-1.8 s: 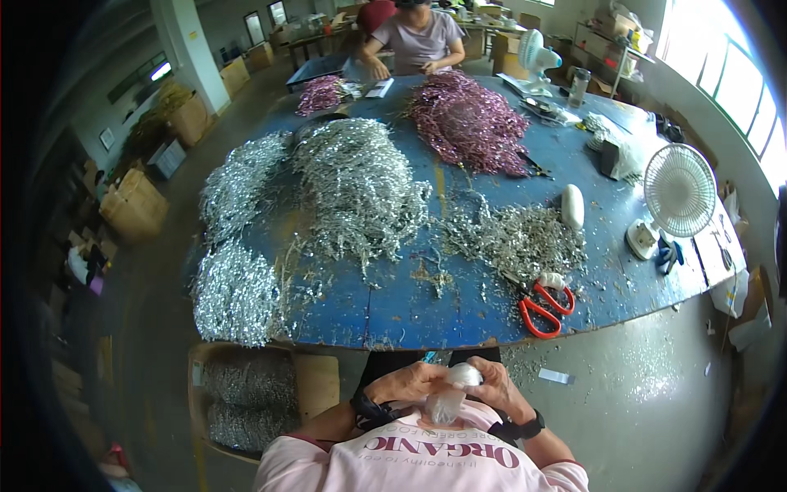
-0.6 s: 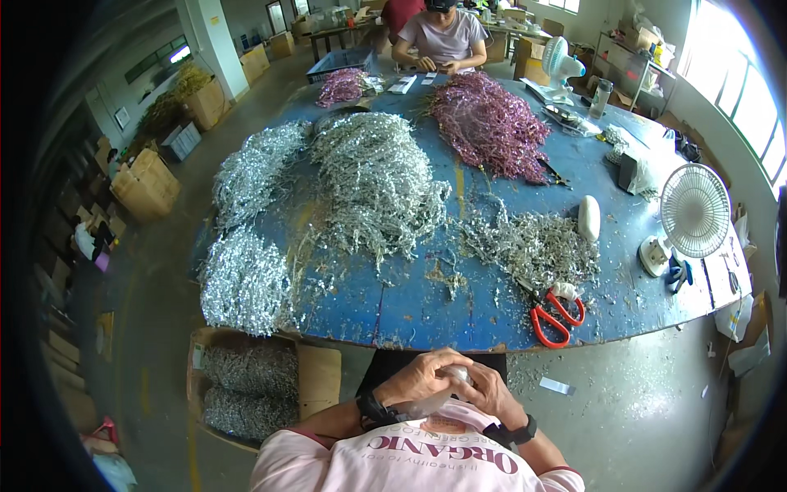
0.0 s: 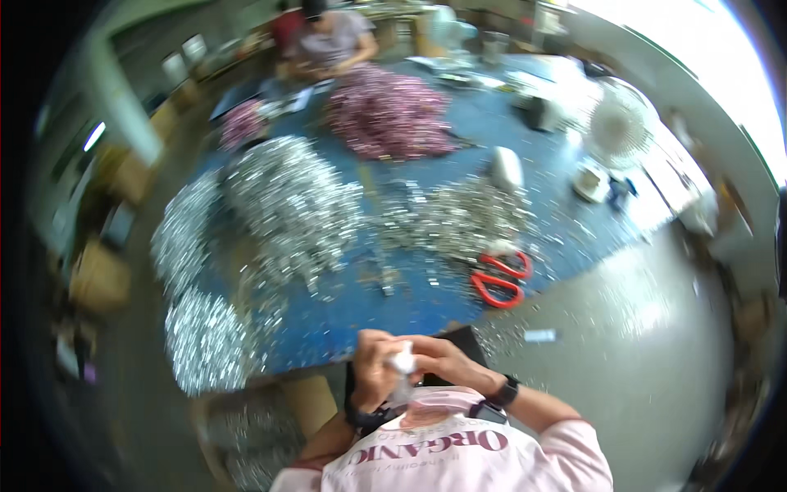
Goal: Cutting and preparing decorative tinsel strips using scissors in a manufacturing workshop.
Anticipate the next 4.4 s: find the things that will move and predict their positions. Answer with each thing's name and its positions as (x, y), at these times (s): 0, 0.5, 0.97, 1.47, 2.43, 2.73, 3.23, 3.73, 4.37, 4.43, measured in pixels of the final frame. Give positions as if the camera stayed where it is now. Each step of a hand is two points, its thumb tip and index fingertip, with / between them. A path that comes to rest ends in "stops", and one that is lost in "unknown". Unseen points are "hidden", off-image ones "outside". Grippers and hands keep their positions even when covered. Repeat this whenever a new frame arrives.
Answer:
crumpled clear plastic bag: (401, 369) (409, 378) (415, 361) (510, 140) (500, 107) stops
red-handled scissors: (496, 272) (496, 272) (496, 272) (496, 272) (492, 274) (523, 252) (506, 262) (509, 263) stops
translucent white glasses case: (507, 169) (507, 169) (507, 169) (507, 169) (507, 169) (507, 169) (507, 169) (507, 169) (517, 167) (523, 170)
loose clump of silver tinsel: hidden hidden hidden hidden hidden hidden (315, 271) (372, 289) (353, 291) (353, 291)
left hand: (410, 354)/(402, 347) (414, 369)/(411, 353) (418, 346)/(415, 332) (409, 379)/(411, 363) (390, 346)/(398, 331) (344, 281)/(347, 271) (309, 280)/(315, 273) (352, 325)/(357, 318) (331, 355)/(332, 348) (333, 352)/(337, 345)
right hand: (413, 356)/(397, 343) (426, 346)/(420, 345) (436, 356)/(433, 345) (583, 216)/(568, 209) (491, 286)/(505, 263) (517, 261)/(533, 241) (507, 273)/(520, 251) (512, 273)/(524, 248) (502, 191)/(521, 169) (512, 191)/(528, 171)

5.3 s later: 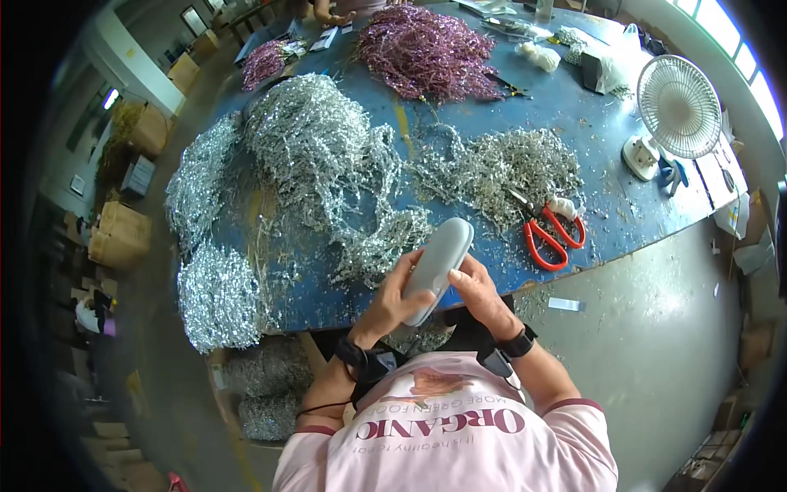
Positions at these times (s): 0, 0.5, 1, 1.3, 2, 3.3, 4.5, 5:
translucent white glasses case: (437, 268) (431, 248) (436, 258) (443, 243) stops
grey cleaning cloth: hidden (440, 260) (435, 227) (494, 186) (494, 196) (494, 196) (494, 196) (498, 186)
pink-framed eyeglasses: hidden hidden (440, 258) (452, 253) (429, 260) (435, 408) hidden hidden
left hand: (431, 289)/(428, 250) (405, 238)/(409, 236) (413, 245)/(414, 232) (437, 270)/(430, 252) (431, 278)/(397, 222) outside outside (397, 252)/(399, 237)
right hand: (447, 271)/(432, 250) (463, 258)/(477, 218) (468, 229)/(467, 219) (499, 201)/(505, 190) (447, 280)/(450, 266) (567, 435)/(599, 434) (662, 467)/(654, 469) (493, 212)/(512, 211)

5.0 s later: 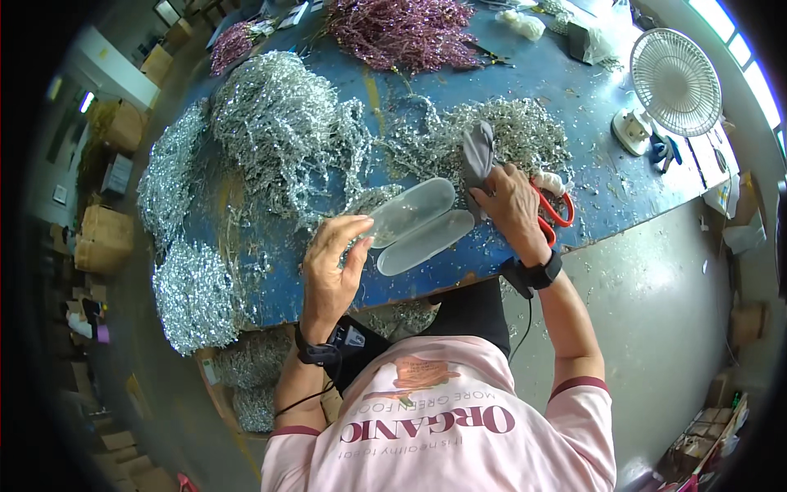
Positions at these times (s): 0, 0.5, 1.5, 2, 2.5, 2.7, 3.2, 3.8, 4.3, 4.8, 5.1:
red-handled scissors: (548, 203) (548, 203) (548, 203) (548, 203) (548, 203) (548, 203) (548, 203) (531, 208) stops
translucent white glasses case: (416, 225) (416, 225) (429, 229) (428, 228) (433, 210) (441, 221) (480, 209) (549, 100) stops
grey cleaning cloth: (477, 160) (431, 239) (428, 235) (430, 237) hidden hidden hidden hidden hidden hidden hidden
bundle of silver tinsel strands: hidden hidden hidden hidden hidden hidden hidden hidden (322, 235) (342, 249) (332, 208)
left hand: (366, 239)/(367, 223) (416, 247)/(424, 215) (388, 250)/(381, 222) (410, 260)/(413, 238) (414, 235)/(403, 194) (425, 242)/(413, 201) (425, 271)/(406, 214) (370, 298)/(366, 278) (315, 250)/(304, 232) (335, 262)/(333, 257) (277, 245)/(273, 237)
right hand: (472, 188)/(493, 186) (454, 233)/(451, 218) (451, 251)/(459, 238) (448, 258)/(452, 242) (452, 209)/(462, 174) (458, 232)/(461, 192) (523, 216)/(518, 206) (541, 212)/(546, 188) (527, 212)/(537, 184) (365, 263)/(350, 229) (391, 182)/(398, 164)

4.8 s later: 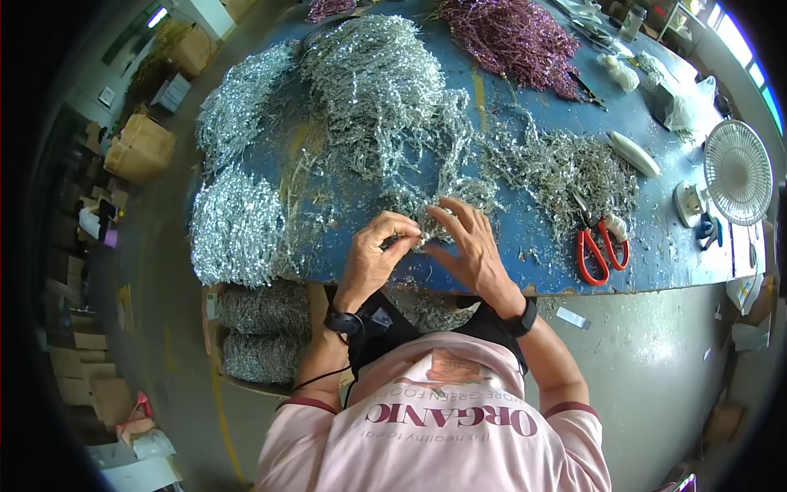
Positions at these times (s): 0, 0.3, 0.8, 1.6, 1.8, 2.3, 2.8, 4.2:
bundle of silver tinsel strands: (424, 228) (426, 185) (367, 170) (348, 240) (385, 234) (446, 265) (440, 258) (457, 254)
loose clump of silver tinsel: (457, 200) (457, 200) (457, 200) (475, 173) stops
left hand: (412, 237)/(415, 232) (358, 202)/(358, 193) (305, 196)/(295, 182) (322, 234)/(318, 221) (367, 239)/(360, 222) (389, 258)/(393, 250) (380, 261)/(384, 254) (485, 258)/(486, 245)
right hand: (439, 248)/(439, 211) (486, 180)/(497, 166) (440, 277)/(439, 264) (509, 196)/(515, 182) (477, 291)/(484, 275) (490, 283)/(483, 257) (500, 268)/(496, 247) (604, 257)/(618, 237)

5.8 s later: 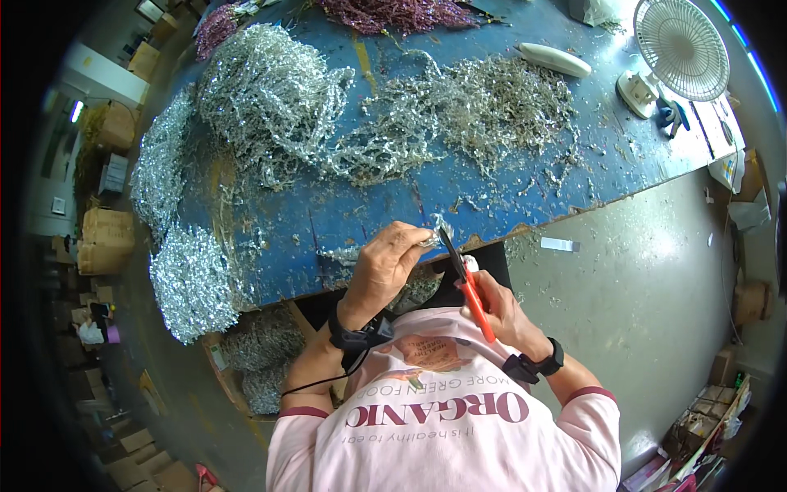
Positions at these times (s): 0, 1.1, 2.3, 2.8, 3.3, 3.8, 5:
bundle of silver tinsel strands: (391, 248) (403, 236) (416, 242) (412, 242) (411, 248) (412, 251) (410, 243)
left hand: (424, 244)/(428, 230) (401, 236)/(413, 236) (412, 240)/(424, 243) (411, 241)/(422, 244) (412, 251)/(418, 245) (415, 254)/(420, 250) (413, 245)/(417, 242)
right hand: (457, 311)/(471, 291) (457, 327)/(472, 288) (452, 319)/(460, 288) (459, 303)/(467, 287) (456, 315)/(477, 278) (462, 302)/(479, 278) (454, 311)/(471, 279)

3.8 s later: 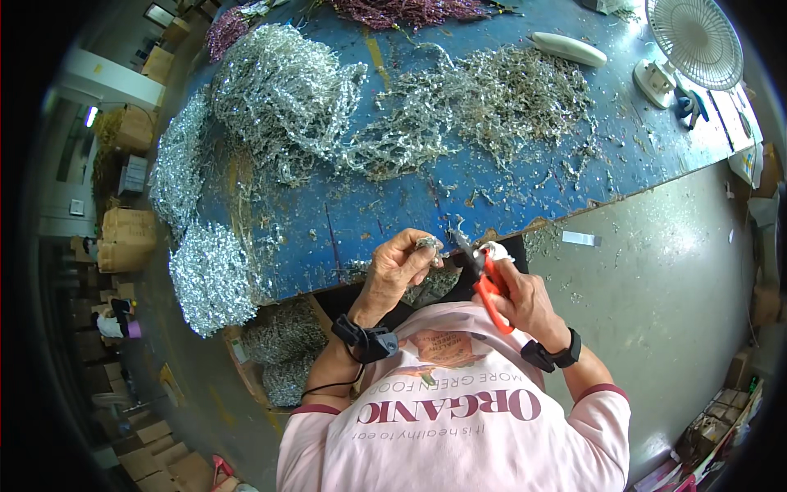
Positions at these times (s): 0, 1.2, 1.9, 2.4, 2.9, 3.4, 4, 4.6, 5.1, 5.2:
red-handled scissors: (484, 278) (479, 281) (496, 269) (485, 276) (485, 277) (513, 224) (536, 184) stops
bundle of silver tinsel strands: (427, 246) (425, 238) (409, 243) (415, 252) (418, 253) (409, 254) (411, 218) (385, 240) (388, 235) (390, 235)
left hand: (429, 249)/(435, 245) (427, 241)/(432, 237) (416, 246)/(417, 241) (421, 256)/(421, 249) (426, 258)/(426, 251) (416, 260)/(418, 249) (395, 258)/(383, 222) (337, 259)/(332, 251) stops
right hand: (477, 297)/(495, 274) (470, 307)/(487, 274) (484, 308)/(505, 253) (475, 315)/(492, 261) (476, 306)/(494, 267) (511, 244)/(525, 207) (462, 221)/(462, 185) (447, 229)/(435, 211) (475, 215)/(471, 204) (467, 217)/(464, 204)

